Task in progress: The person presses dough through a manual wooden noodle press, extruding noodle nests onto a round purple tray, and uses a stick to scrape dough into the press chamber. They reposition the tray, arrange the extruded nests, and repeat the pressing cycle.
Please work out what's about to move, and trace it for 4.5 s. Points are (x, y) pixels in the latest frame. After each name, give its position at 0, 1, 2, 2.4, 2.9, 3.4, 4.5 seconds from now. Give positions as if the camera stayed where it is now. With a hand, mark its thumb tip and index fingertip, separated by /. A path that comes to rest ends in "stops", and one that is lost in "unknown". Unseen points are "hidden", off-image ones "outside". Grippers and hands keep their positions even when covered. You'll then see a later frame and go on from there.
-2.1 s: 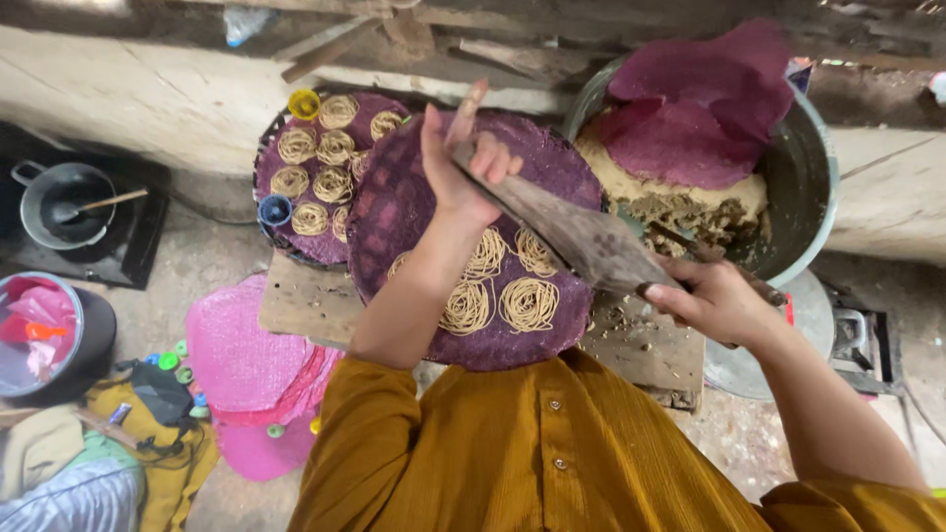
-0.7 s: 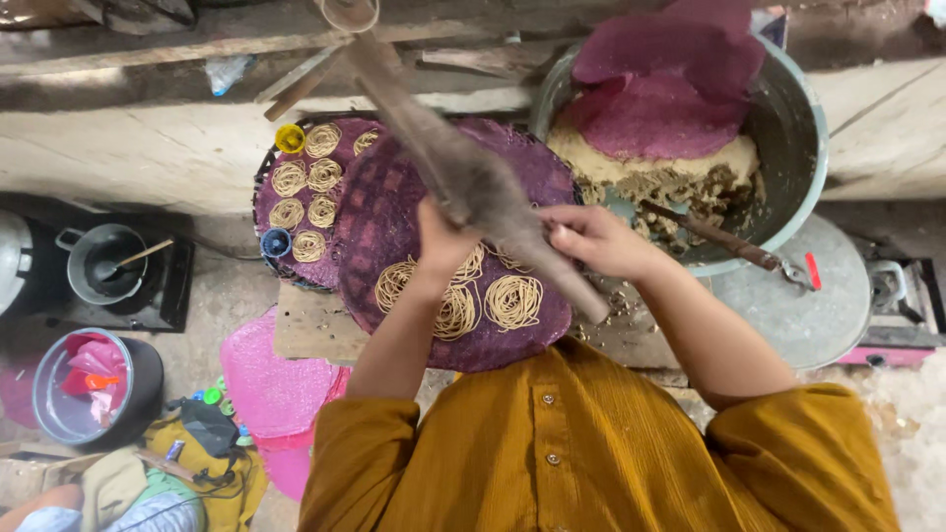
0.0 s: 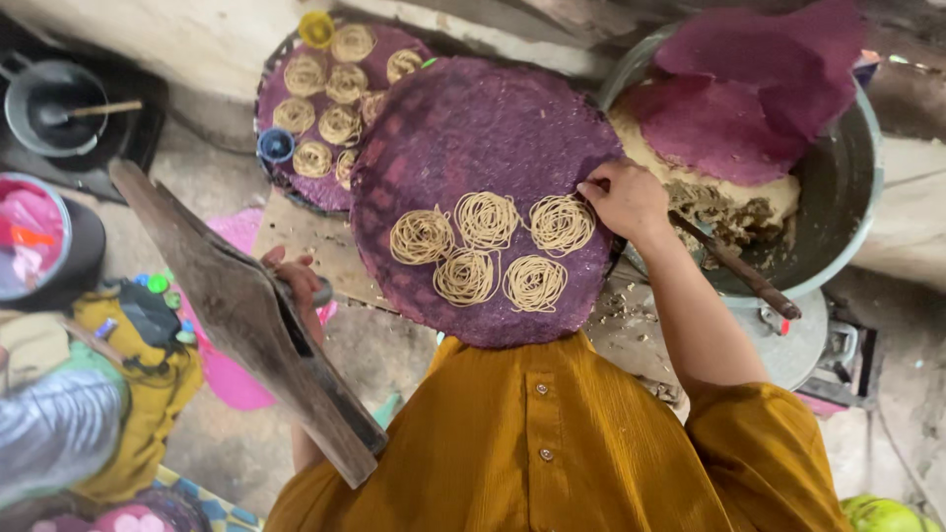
wooden noodle press half with dough chamber: (281, 307) (309, 308) (316, 304) (322, 309) (323, 312) (334, 309) (333, 311)
wooden press plunger: (236, 310) (271, 317) (280, 320) (283, 325) (284, 325) (295, 322) (295, 323)
left hand: (273, 284)/(279, 246) (304, 285)/(304, 249) (308, 288)/(313, 252) stops
right hand: (579, 189)/(589, 183) (612, 188)/(596, 182) (540, 246)/(529, 240) (534, 249)/(530, 239) (538, 245)/(542, 238) (527, 253)/(539, 248) (525, 248)/(518, 244)

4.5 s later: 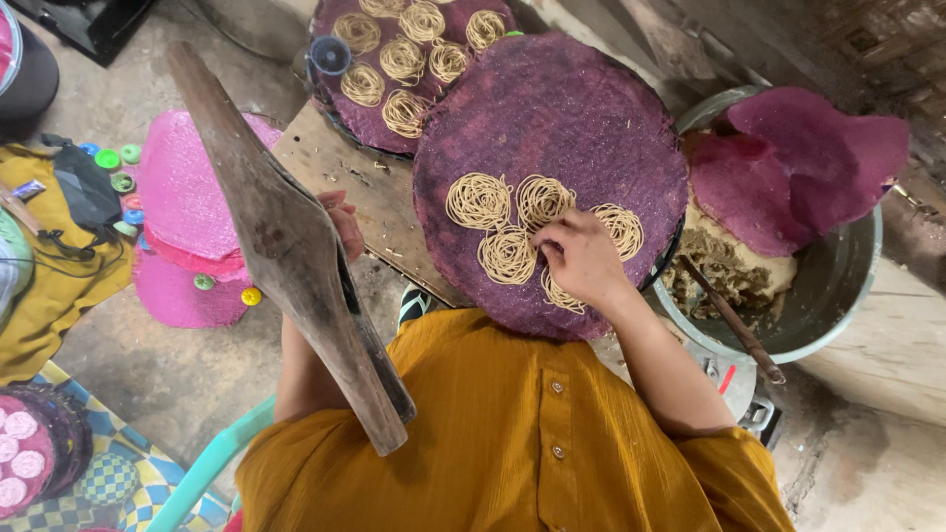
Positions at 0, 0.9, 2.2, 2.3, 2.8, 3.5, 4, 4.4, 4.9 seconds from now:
wooden noodle press half with dough chamber: (333, 248) (331, 212) (646, 208) (658, 208) (746, 309) (709, 228) (625, 175) (589, 162) (584, 176)
wooden press plunger: (288, 248) (283, 208) (683, 208) (696, 209) (844, 325) (846, 310) (764, 251) (726, 226) (715, 231)
round purple tray: (550, 186) (551, 180) (533, 197) stops
wooden-handled dough scraping stick: (730, 318) (730, 318) (730, 318) (730, 318) (730, 318) (730, 318) (737, 308) (741, 303) (680, 335)
left hand: (318, 218)/(330, 189) (344, 225)/(359, 196) (620, 222)/(621, 205) (630, 227)/(634, 208) (727, 305)/(721, 292) (748, 262)/(759, 242) (638, 210)/(674, 151) (638, 209)/(650, 167) (633, 218)/(644, 177)
right hand: (542, 247)/(537, 241) (620, 285)/(610, 274) (680, 280)/(616, 269) (687, 283)/(619, 278) (771, 334)/(825, 302) (929, 379)/outside (677, 295)/(671, 281) (751, 317)/(753, 328) (648, 326)/(639, 320)

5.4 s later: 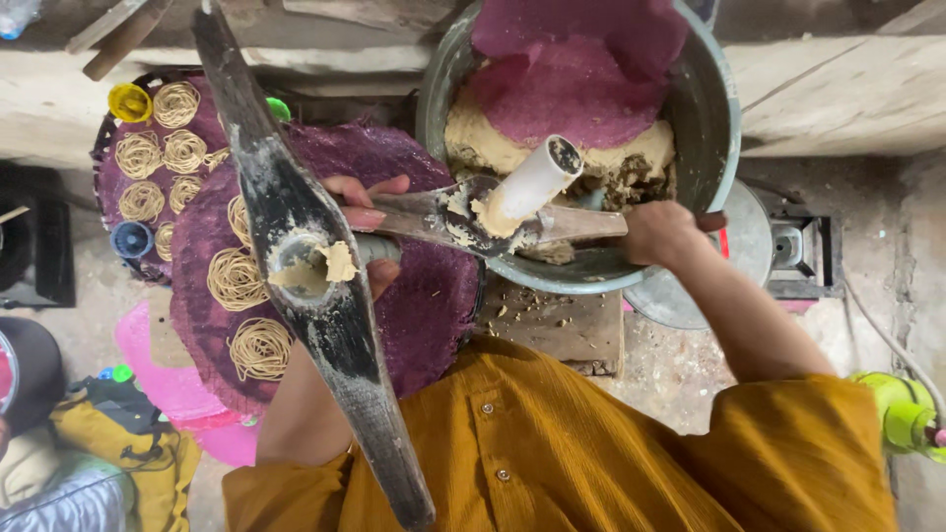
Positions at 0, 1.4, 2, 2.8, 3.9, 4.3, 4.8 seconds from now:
wooden noodle press half with dough chamber: (303, 269) (273, 276) (532, 195) (516, 131) (526, 137) (542, 149) (514, 124)
wooden press plunger: (491, 216) (481, 255) (574, 244) (579, 188) (583, 203) (588, 210) (572, 189)
wooden-handled dough scraping stick: (665, 225) (599, 230) (707, 191) (701, 163) (758, 135) (682, 147) (719, 133)
lump of dough: hidden hidden (593, 190) (524, 101) (533, 123) (546, 130) (515, 97)
left hand: (399, 265)/(376, 230) (345, 287)/(336, 238) (535, 211)/(524, 179) (522, 127)/(506, 95) (524, 150)/(514, 130) (534, 167)/(529, 155) (514, 136)/(501, 114)
right hand: (638, 237)/(646, 236) (606, 235)/(600, 231) (720, 196)/(697, 176) (724, 141)/(710, 121) (758, 133)/(748, 116) (668, 153)/(646, 137) (735, 115)/(729, 89)

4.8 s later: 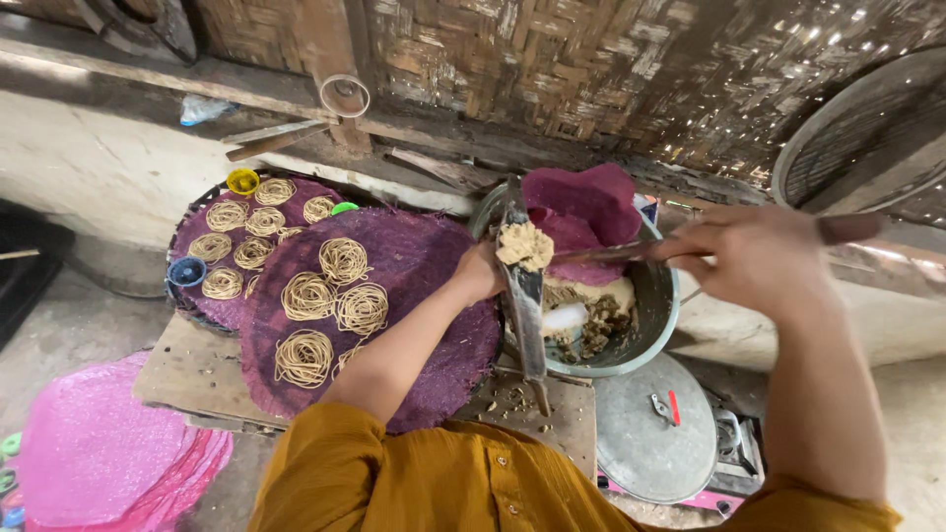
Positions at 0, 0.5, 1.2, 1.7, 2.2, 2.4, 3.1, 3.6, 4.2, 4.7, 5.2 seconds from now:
wooden noodle press half with dough chamber: (520, 263) (536, 282) (542, 277) (536, 267) (530, 272) (539, 264) (529, 248) (495, 235) (446, 306) (505, 295) (591, 275)
wooden press plunger: (559, 319) (566, 345) (571, 344) (569, 333) (561, 335) (573, 321) (561, 319) (540, 313) (574, 312) (560, 301) (640, 297)
wooden-handled dough scraping stick: (673, 247) (635, 258) (634, 257) (677, 250) (654, 256) (625, 222) (605, 272) (639, 305) hidden hidden hidden
lump of dough: (525, 245) (539, 267) (548, 261) (541, 252) (534, 256) (544, 247) (531, 235) (498, 226) (449, 310) hidden hidden
left hand: (520, 270)/(512, 256) (529, 285)/(526, 276) (531, 286)/(528, 283) (534, 277)/(531, 266) (527, 280)/(524, 264) (535, 269)/(531, 266) (538, 249)/(525, 242) (514, 251)/(509, 222) (475, 322)/(478, 261) (517, 318)/(520, 287) (585, 282)/(570, 192)
right hand: (679, 254)/(674, 241) (616, 276)/(588, 262) (605, 276)/(590, 263) (659, 257)/(662, 245) (645, 268)/(634, 251) (639, 254)/(642, 234) (611, 289)/(625, 275) (628, 313)/(642, 297) (584, 350)/(545, 297) (541, 361)/(588, 280) (624, 380)/(594, 319)

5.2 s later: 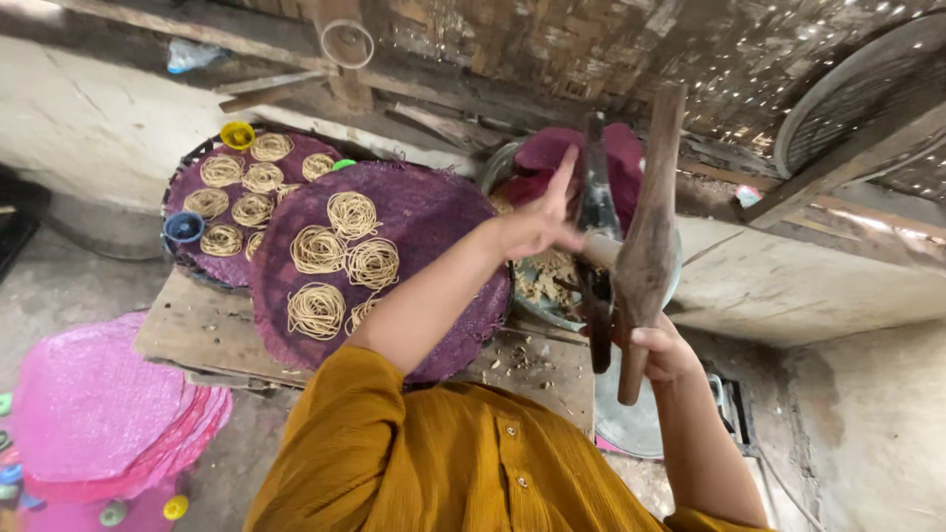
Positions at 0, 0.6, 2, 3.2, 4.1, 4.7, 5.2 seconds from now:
wooden noodle press half with dough chamber: (596, 236) (595, 272) (517, 299) (478, 305) (501, 319) (448, 277) (298, 301)
wooden press plunger: (645, 259) (626, 274) (578, 270) (532, 301) (561, 328) (502, 288) (226, 285)
left hand: (590, 243)/(576, 154) (643, 218)/(583, 149) (474, 173)/(503, 115) (351, 162)/(403, 179) (482, 297)/(491, 307) (474, 313)/(464, 256) (333, 314)/(349, 258)
right hand: (627, 337)/(596, 281) (622, 346)/(622, 285) (631, 318)/(552, 326) (609, 365)/(569, 352) (614, 394)/(569, 355) (554, 361)/(523, 334) (443, 374)/(431, 329)

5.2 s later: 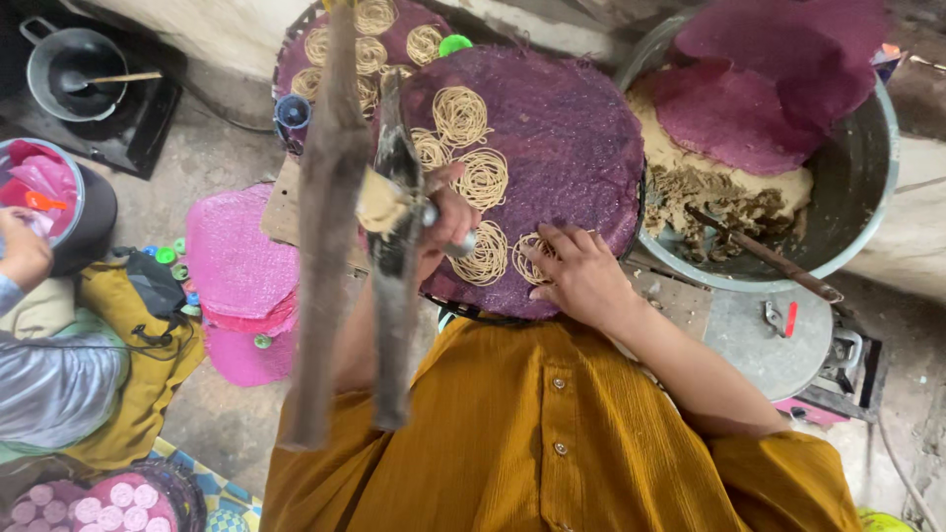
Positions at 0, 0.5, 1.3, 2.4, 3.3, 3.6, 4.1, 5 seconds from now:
wooden noodle press half with dough chamber: (399, 214) (379, 200) (449, 103) (639, 129) (663, 149) (665, 154) (653, 130) (600, 172)
wooden press plunger: (331, 192) (287, 168) (360, 69) (601, 52) (641, 66) (641, 72) (622, 48) (666, 178)
left hand: (433, 232)/(452, 169) (427, 194)/(454, 132) (433, 87)/(498, 77) (653, 106)/(692, 125) (688, 121)/(715, 146) (685, 130)/(714, 154) (669, 99)/(705, 126) (610, 189)/(599, 158)
right hand: (536, 294)/(530, 246) (542, 240)/(537, 225) (695, 190)/(706, 175) (664, 199)/(671, 200) (681, 230)/(693, 217) (676, 229)/(690, 222) (703, 265)/(706, 258) (731, 281)/(642, 249)

